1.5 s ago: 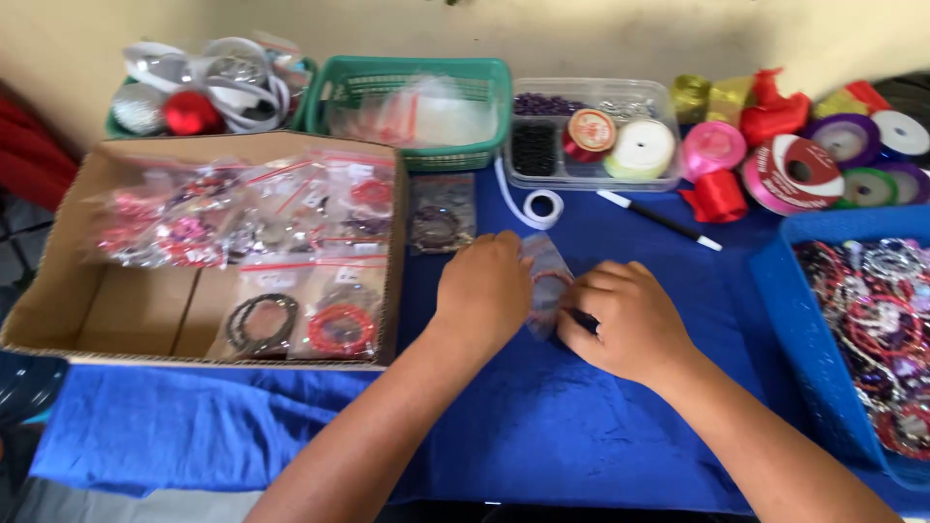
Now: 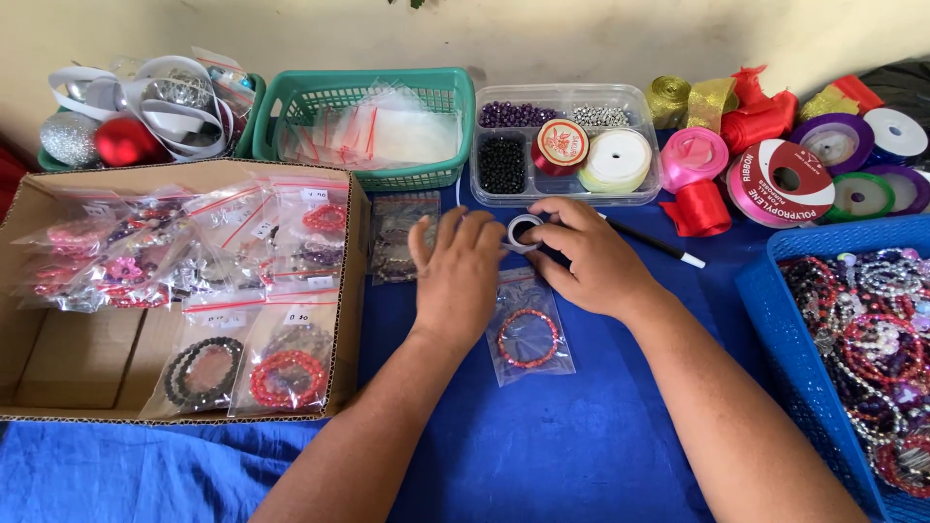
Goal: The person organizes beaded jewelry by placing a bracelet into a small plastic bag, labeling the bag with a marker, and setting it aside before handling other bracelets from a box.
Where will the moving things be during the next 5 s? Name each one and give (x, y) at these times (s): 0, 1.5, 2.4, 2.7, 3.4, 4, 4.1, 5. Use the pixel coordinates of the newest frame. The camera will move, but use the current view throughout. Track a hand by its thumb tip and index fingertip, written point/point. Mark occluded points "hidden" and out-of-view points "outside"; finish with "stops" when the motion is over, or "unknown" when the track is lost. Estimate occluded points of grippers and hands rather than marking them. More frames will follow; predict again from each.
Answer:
black marker with white end: (647, 240) (647, 240) (647, 240) (647, 240) (647, 240) (611, 222) (609, 222) (526, 239)
white marker cap: (585, 211) (585, 211) (585, 211) (585, 211) (585, 211) (587, 210) (585, 212) (490, 270)
small white label sticker: hidden hidden (545, 243) (516, 285) (516, 306) hidden hidden (529, 307)
left hand: (496, 254)/(498, 232) (503, 260)/(518, 246) (496, 244)/(494, 226) (500, 301)/(482, 285) (505, 321)/(482, 286) (571, 367)/(514, 284) (584, 376)/(514, 284) (492, 268)/(493, 270)
right hand: (534, 260)/(527, 242) (518, 268)/(530, 243) (549, 250)/(548, 232) (530, 292)/(527, 281) (526, 322)/(516, 308) (594, 231)/(609, 218) (594, 232)/(608, 216) (525, 277)/(528, 255)

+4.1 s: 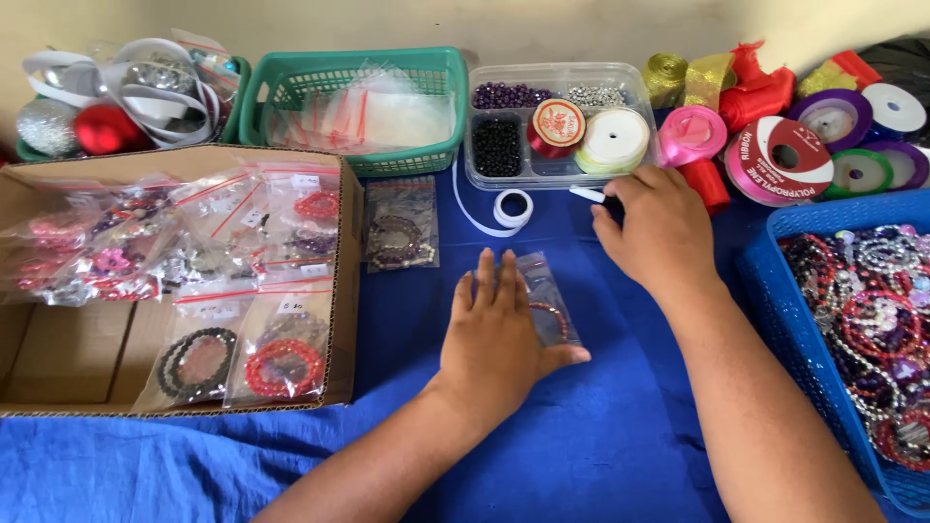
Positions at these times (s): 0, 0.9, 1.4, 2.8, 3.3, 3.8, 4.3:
black marker with white end: (610, 203) (515, 222) (591, 246) (595, 274) (596, 274) (607, 269) (603, 270)
white marker cap: (586, 193) (484, 252) hidden (516, 281) stops
left hand: (584, 357)/(515, 266) (493, 248)/(493, 251) (524, 285)/(522, 271) (532, 310)/(522, 284) (531, 309)/(521, 285) (536, 310)/(519, 284) (533, 303)/(523, 284)
right hand: (595, 213)/(610, 196) (526, 257)/(529, 234) (567, 251)/(559, 257) (544, 290)/(543, 286) (542, 289)/(543, 287) (551, 284)/(552, 282) (547, 283)/(548, 281)

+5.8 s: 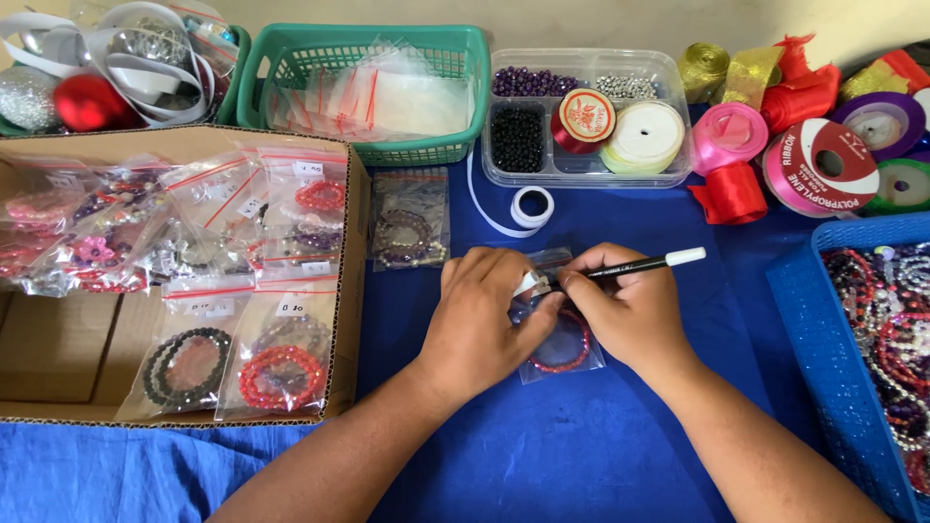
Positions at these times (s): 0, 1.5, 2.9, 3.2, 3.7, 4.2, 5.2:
clear bag with red bead bracelet: (557, 320) (557, 320) (562, 309) (552, 307) (546, 290) (334, 341) (179, 307)
black marker with white end: (628, 267) (641, 205) stops
white marker cap: (525, 283) (585, 193) stops
small white label sticker: (541, 288) (541, 288) (556, 272) (550, 272) (569, 251) (334, 287) hidden
left hand: (554, 305)/(533, 283) (520, 289)/(506, 248) (528, 275)/(525, 268) (540, 287)/(524, 245) (540, 317)/(518, 280) (285, 343)/(293, 315) (241, 350)/(178, 284)
right hand: (566, 275)/(567, 281) (646, 212)/(613, 224) (554, 283)/(569, 235) (555, 277)/(554, 271) (575, 258)/(577, 219) (384, 314)/(362, 247) (199, 277)/(197, 254)

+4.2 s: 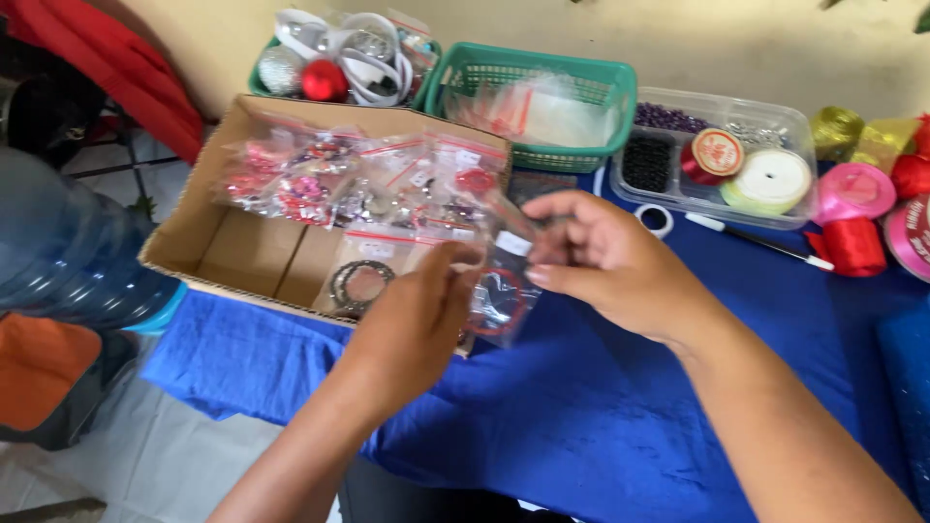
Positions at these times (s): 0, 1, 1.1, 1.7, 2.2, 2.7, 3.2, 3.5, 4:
clear bag with red bead bracelet: (501, 286) (373, 239) (373, 279) stops
clear bag with purple bead bracelet: (538, 192) (538, 192) (538, 192) (538, 192) (552, 220) (623, 279) (656, 316) stops
small white label sticker: (511, 243) hidden hidden hidden (384, 252) stops
left hand: (470, 275)/(471, 259) (418, 281)/(379, 221) (436, 310)/(394, 247) (495, 290)/(441, 191) (581, 309)/(547, 252) (577, 304)/(554, 252) (592, 294)/(585, 255) (657, 258)/(652, 230) (642, 248)/(640, 239)
right hand: (539, 276)/(528, 220) (392, 220)/(394, 202) (406, 218)/(409, 202) (554, 263)/(560, 226) (565, 253)/(560, 238) (657, 307)/(650, 292) (683, 286)/(688, 280) (693, 261)/(674, 225) (673, 264)/(677, 237)

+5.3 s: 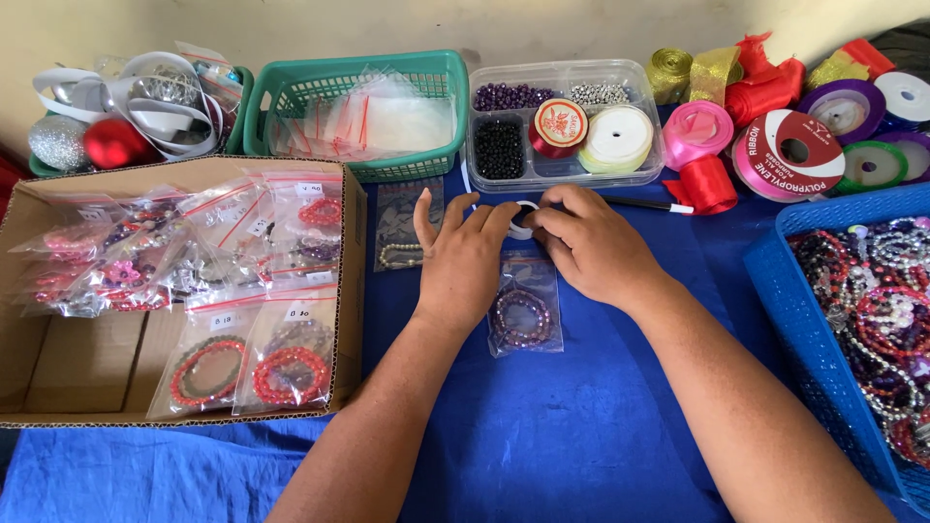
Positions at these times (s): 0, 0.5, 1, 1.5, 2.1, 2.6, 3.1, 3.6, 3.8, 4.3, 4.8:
left hand: (490, 237)/(510, 207) (497, 233)/(514, 207) (503, 236)/(521, 202) (505, 239)/(526, 194) (505, 239)/(524, 196) (506, 238)/(508, 217) (493, 232)/(493, 229) (489, 237)/(500, 231) (494, 239)/(505, 233) (505, 241)/(507, 239) (509, 241)/(510, 235)
right hand: (547, 244)/(533, 225) (536, 238)/(533, 215) (532, 245)/(536, 219) (527, 248)/(534, 223) (533, 250)/(535, 230) (536, 238)/(535, 216) (534, 241)/(527, 224) (535, 239)/(529, 221) (536, 237)/(529, 220) (537, 239)/(528, 221) (531, 252)/(537, 230)

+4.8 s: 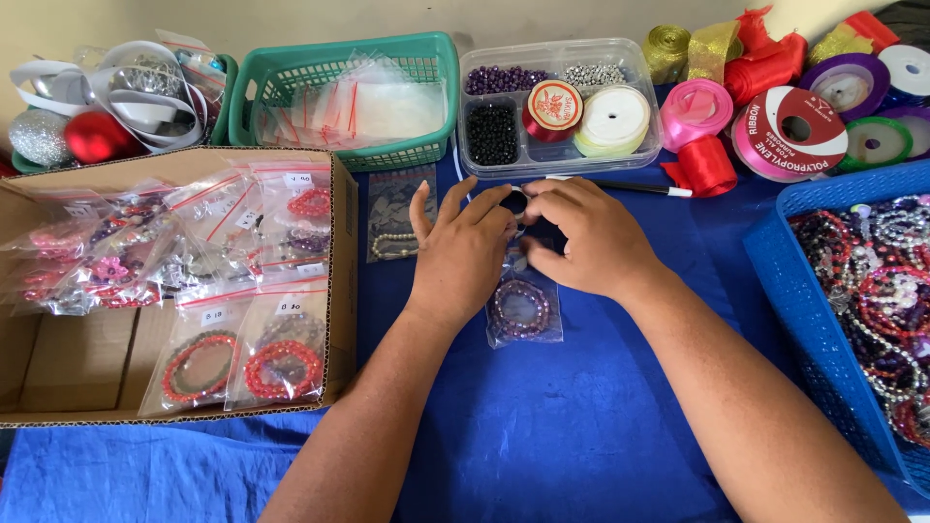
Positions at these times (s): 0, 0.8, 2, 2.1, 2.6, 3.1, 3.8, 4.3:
black marker with white end: (620, 185) (620, 185) (620, 185) (620, 185) (620, 185) (620, 185) (605, 201) (553, 223)
white marker cap: (559, 177) (559, 177) (559, 177) (559, 177) (559, 177) (559, 177) (564, 193) (517, 246)
left hand: (506, 231)/(507, 225) (507, 236)/(512, 227) (521, 288)/(512, 260) (520, 288)/(511, 259) (512, 290)/(502, 261) (541, 288)/(518, 269) (567, 348)/(526, 253) (523, 254)/(518, 250)
right hand: (529, 242)/(534, 220) (528, 246)/(542, 216) (543, 267)/(541, 254) (542, 270)/(544, 256) (523, 270)/(525, 258) (557, 242)/(558, 223) (603, 208)/(606, 193) (553, 250)/(539, 230)

